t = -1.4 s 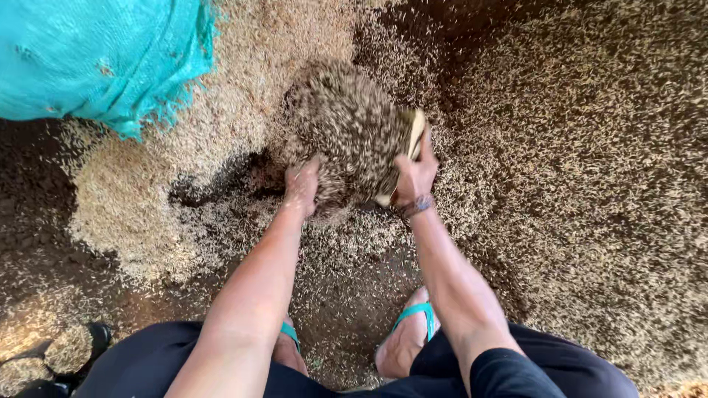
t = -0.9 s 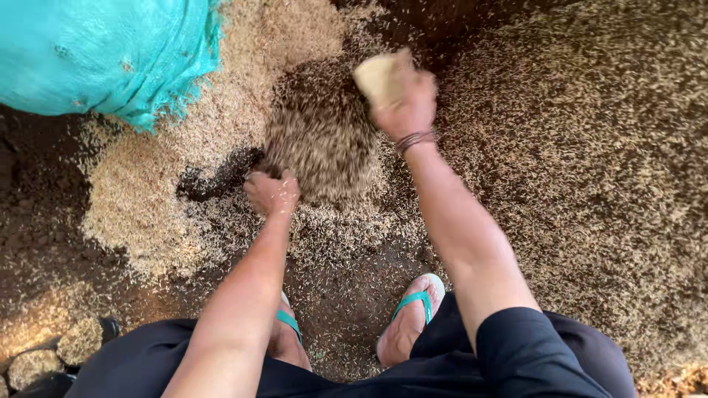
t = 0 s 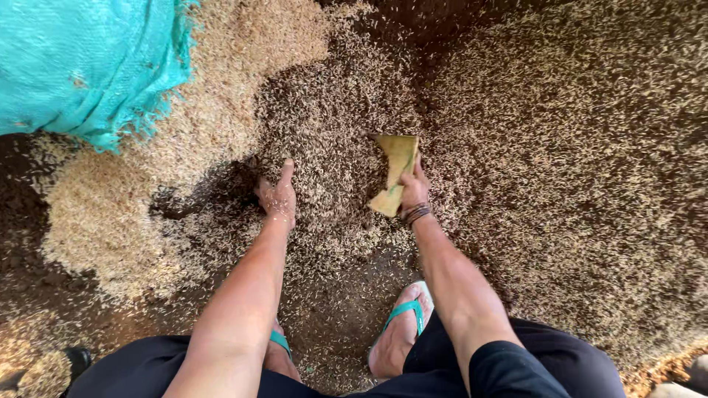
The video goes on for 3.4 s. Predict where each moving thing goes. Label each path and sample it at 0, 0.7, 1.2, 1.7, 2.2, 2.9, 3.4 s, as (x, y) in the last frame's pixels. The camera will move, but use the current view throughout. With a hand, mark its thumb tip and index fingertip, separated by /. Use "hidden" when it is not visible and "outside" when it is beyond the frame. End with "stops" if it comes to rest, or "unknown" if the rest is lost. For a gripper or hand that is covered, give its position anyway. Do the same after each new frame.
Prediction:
yellow plastic scoop: (396, 168) (428, 197) (398, 243) (468, 204) (570, 147) (435, 113) (454, 158)
left hand: (290, 159)/(257, 175) (280, 151)/(275, 152) (298, 190)/(265, 183) (347, 182)/(317, 172) (350, 164)/(335, 155) (272, 212)/(231, 234) (290, 179)/(257, 175)
right hand: (400, 173)/(418, 148) (445, 203)/(474, 163) (414, 237)/(408, 236) (376, 207)/(353, 203) (626, 161)/(575, 131) (417, 131)/(462, 112) (461, 160)/(494, 132)

